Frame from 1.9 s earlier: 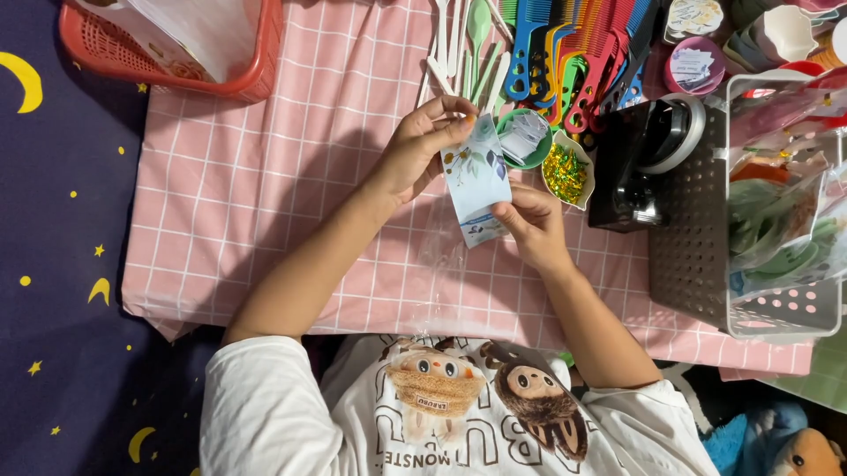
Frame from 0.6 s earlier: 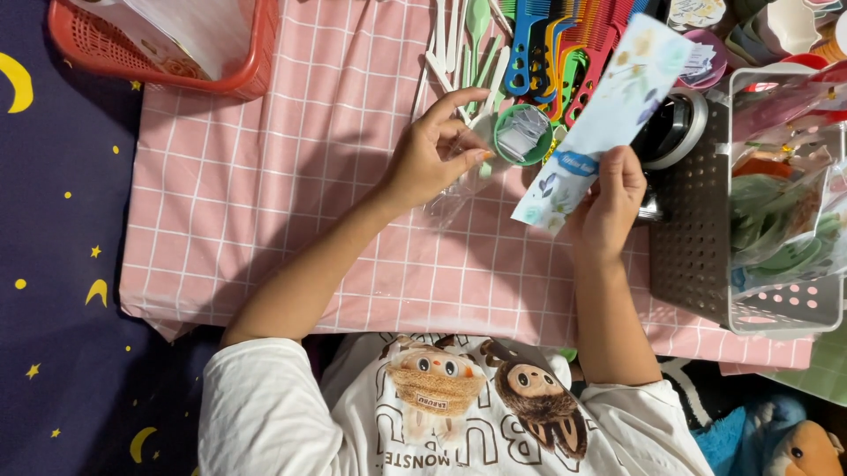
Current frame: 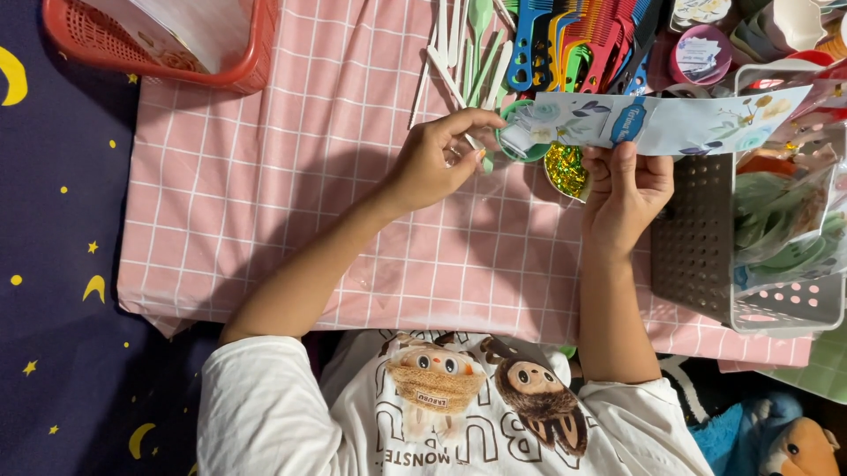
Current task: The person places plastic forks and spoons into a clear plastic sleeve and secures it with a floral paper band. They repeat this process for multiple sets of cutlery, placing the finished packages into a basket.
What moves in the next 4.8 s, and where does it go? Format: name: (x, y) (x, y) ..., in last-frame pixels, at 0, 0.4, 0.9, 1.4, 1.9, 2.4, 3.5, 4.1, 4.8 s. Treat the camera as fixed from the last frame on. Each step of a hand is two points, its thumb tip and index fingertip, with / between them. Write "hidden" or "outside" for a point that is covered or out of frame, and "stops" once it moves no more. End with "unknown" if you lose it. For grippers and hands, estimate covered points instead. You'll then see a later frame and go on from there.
floral paper card with blue label: (658, 124) (641, 127) (622, 129) (615, 126) (607, 127) (578, 128) (573, 131) (576, 132) (540, 141)
clear plastic sleeve: (443, 201) (432, 213) (432, 214) (427, 219) (430, 215) (447, 211) (456, 210) (462, 213) (458, 222)
left hand: (482, 150)/(505, 119) (491, 156)/(497, 130) (495, 161)/(500, 133) (494, 153)/(493, 129) (494, 149)/(497, 123) (501, 159)/(507, 117) (503, 162)/(507, 153) (503, 165)/(506, 168) (507, 164)/(506, 161)
right hand: (629, 147)/(633, 139) (610, 148)/(611, 146) (592, 149)/(594, 147) (592, 150)/(594, 149) (581, 147)/(585, 146) (556, 157)/(565, 156) (542, 161)/(546, 159) (543, 162)/(549, 159) (555, 155)/(545, 159)

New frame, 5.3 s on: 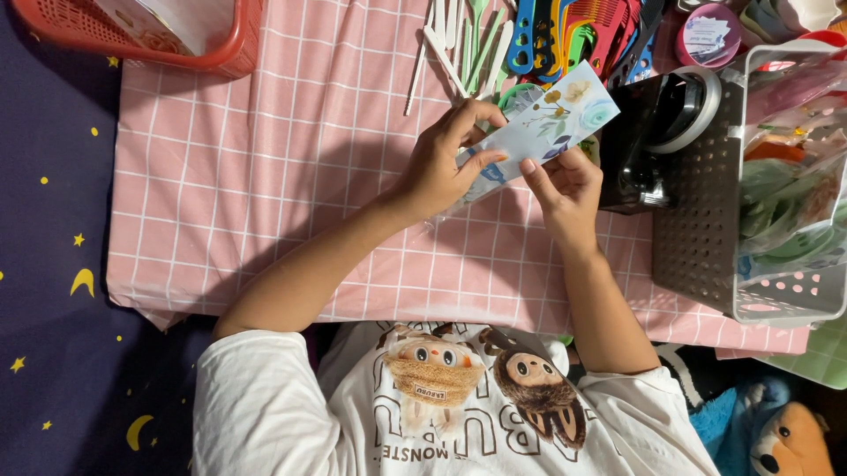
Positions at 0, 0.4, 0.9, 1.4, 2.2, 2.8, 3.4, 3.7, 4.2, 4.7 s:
floral paper card with blue label: (527, 141) (504, 155) (376, 61) (393, 55) (406, 59) (407, 61) (408, 63) (402, 63) stops
clear plastic sleeve: (447, 216) (441, 221) (393, 139) (417, 135) (419, 141) (416, 143) (416, 148) (413, 146) stops
pale green plastic spoon: (476, 24) (476, 24) (476, 24) (476, 24) outside (494, 12) outside outside outside hidden
left hand: (508, 151)/(503, 121) (507, 151)/(504, 117) (357, 32)/(350, 32) (384, 65)/(376, 28) (394, 69)/(385, 23) (398, 72)/(372, 13) (397, 73)/(390, 33) (389, 69)/(386, 31) (387, 68)/(369, 19) (388, 68)/(368, 18)
right hand: (521, 158)/(533, 157) (529, 151)/(536, 142) (509, 177)/(493, 172) (495, 162)/(487, 160) (491, 8)/outside (495, 20)/(499, 10) outside (483, 13)/(497, 11) (459, 18)/outside (465, 20)/outside

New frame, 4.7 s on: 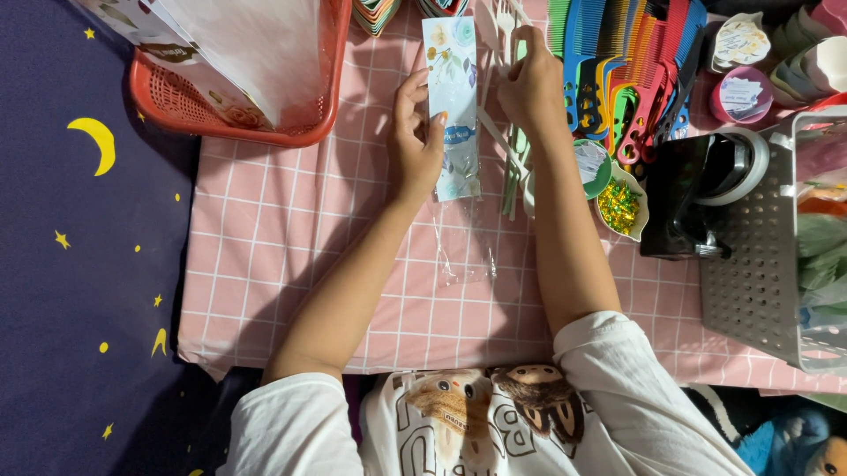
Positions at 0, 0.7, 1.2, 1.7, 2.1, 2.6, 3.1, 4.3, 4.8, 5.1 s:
floral paper card with blue label: (453, 108) (462, 114) (459, 110) (475, 92) (475, 90) (482, 96) (478, 93) (450, 84) stops
clear plastic sleeve: (459, 185) (455, 188) (454, 185) (460, 168) (461, 169) (461, 171) (459, 168) (444, 163) stops
white plastic spoon: (490, 42) (512, 34) (492, 48) (522, 34) (512, 56) (511, 61) (493, 92) (458, 83) stops
white plastic fork: (503, 143) (503, 143) (503, 143) (503, 143) (503, 143) (503, 143) (503, 143) (502, 116) (514, 94) (518, 75)
left hand: (438, 117)/(426, 76) (454, 119)/(454, 84) (449, 114)/(422, 68) (474, 141)/(449, 81) (472, 135)/(457, 84) (478, 135)/(456, 71) (474, 133)/(451, 72) (442, 122)/(426, 71) stops
right hand: (503, 71)/(512, 36) (502, 32)/(508, 25) (467, 77)/(482, 78) (496, 53)/(502, 47) (512, 35)/(496, 80) (521, 24)/(513, 53) (508, 30)/(491, 30) (504, 111)/(502, 106) (544, 59)/(528, 48) (543, 51)/(540, 32)

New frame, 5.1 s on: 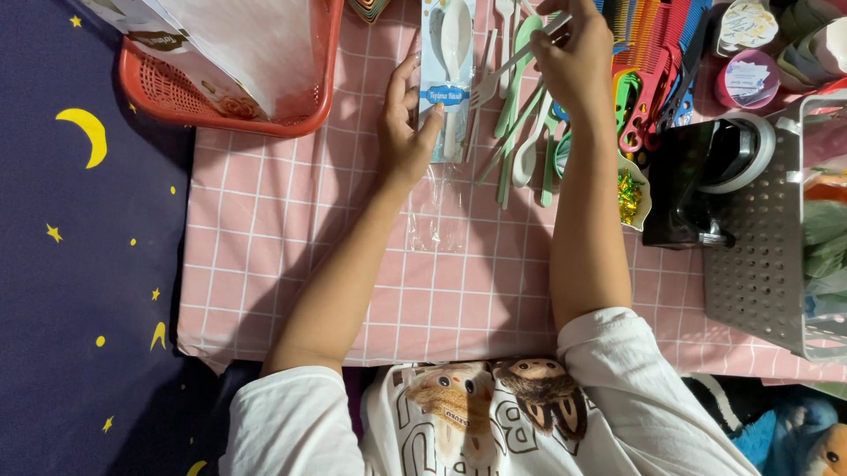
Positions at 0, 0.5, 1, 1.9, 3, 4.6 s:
floral paper card with blue label: (446, 71) (445, 71) (463, 78) (484, 90) (494, 97) (456, 70)
clear plastic sleeve: (442, 153) (443, 153) (448, 158) (457, 164) (461, 166) (443, 151)
white plastic spoon: (453, 69) (453, 69) (471, 78) (495, 90) (510, 97) (458, 75)
white plastic fork: (516, 59) (554, 36) (599, 8) (505, 7) (514, 50) (458, 59)
left hand: (438, 108)/(420, 59) (438, 109)/(420, 61) (452, 116)/(437, 65) (468, 124)/(460, 74) (482, 129)/(473, 81) (446, 105)/(431, 69)
right hand: (543, 36)/(540, 16) outside (616, 6)/outside (530, 1)/outside (544, 0)/outside (555, 14)/(529, 13)

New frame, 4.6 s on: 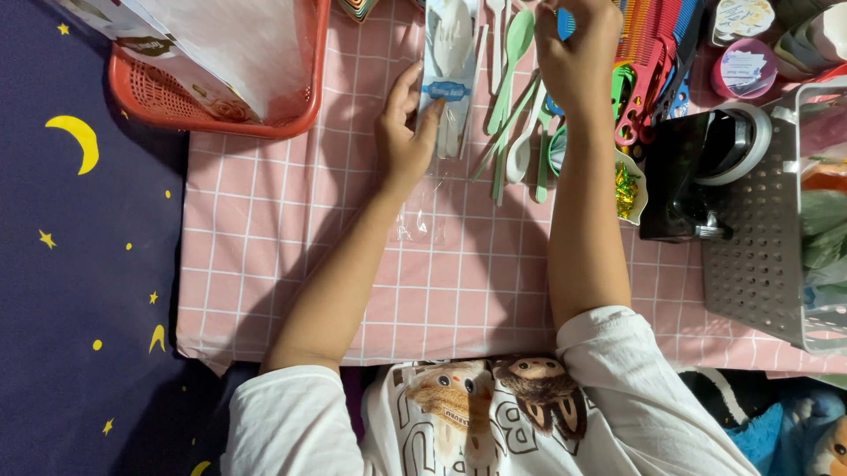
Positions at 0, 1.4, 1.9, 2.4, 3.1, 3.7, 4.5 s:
floral paper card with blue label: (449, 66) (462, 73) (472, 79) (480, 83) (493, 90) stops
clear plastic sleeve: (438, 148) (445, 153) (448, 155) (450, 158) (456, 164) stops
white plastic spoon: (451, 71) (464, 77) (476, 83) (487, 89) (501, 96) (498, 97) (500, 103)
white plastic fork: (450, 56) (466, 64) (480, 73) (491, 82) (507, 87) (503, 88) (504, 94)
white plastic knife: hidden (545, 17) (514, 23) (525, 25) (541, 27) (507, 56) (511, 65)
left hand: (440, 102)/(424, 66) (454, 109)/(436, 72) (459, 113)/(448, 79) (464, 116)/(457, 87) (474, 127)/(472, 94) (474, 126)/(470, 94) (470, 140)/(474, 93)
right hand: (546, 7)/(520, 6) outside/(546, 14) (480, 28)/(485, 39) outside/(610, 17) outside (524, 5)/outside outside

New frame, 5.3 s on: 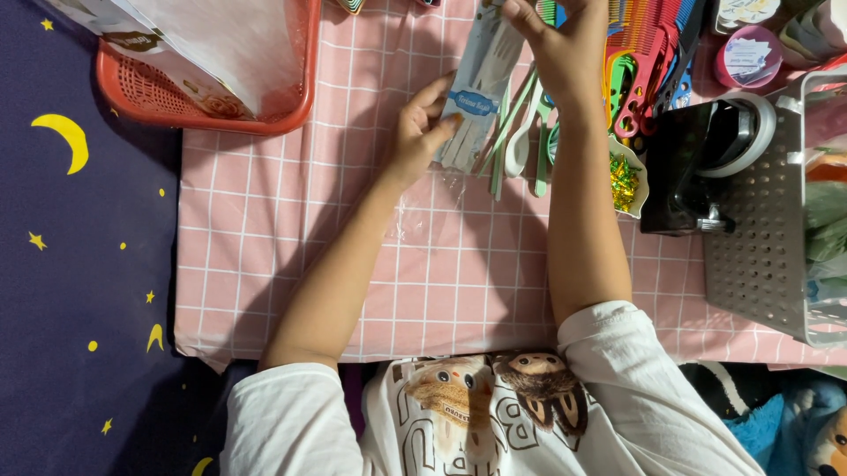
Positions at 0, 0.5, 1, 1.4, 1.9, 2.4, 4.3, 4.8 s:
floral paper card with blue label: (482, 77) (449, 60) (452, 60) (450, 60) (453, 60) (484, 80) (483, 82) (478, 96)
clear plastic sleeve: (451, 156) (433, 143) (436, 143) (434, 144) (437, 146) (451, 154) (450, 158) (449, 173)
white plastic spoon: (487, 85) (455, 65) (458, 64) (455, 64) (458, 66) (490, 85) (489, 88) (480, 109)
white plastic fork: (491, 75) (459, 57) (462, 56) (459, 56) (462, 58) (496, 77) (493, 82) (483, 103)
white plastic knife: (487, 63) (449, 58) (452, 58) (450, 57) (453, 59) (486, 77) (485, 82) (472, 106)
white plastic chopsticks: (493, 39) (493, 39) (493, 39) (485, 62) (503, 52) hidden hidden (469, 112)
left hand: (464, 120)/(461, 74) (435, 102)/(424, 58) (434, 103)/(424, 61) (433, 102)/(422, 61) (435, 103)/(425, 61) (464, 115)/(459, 79) (458, 118)/(460, 79) (470, 115)/(466, 79)

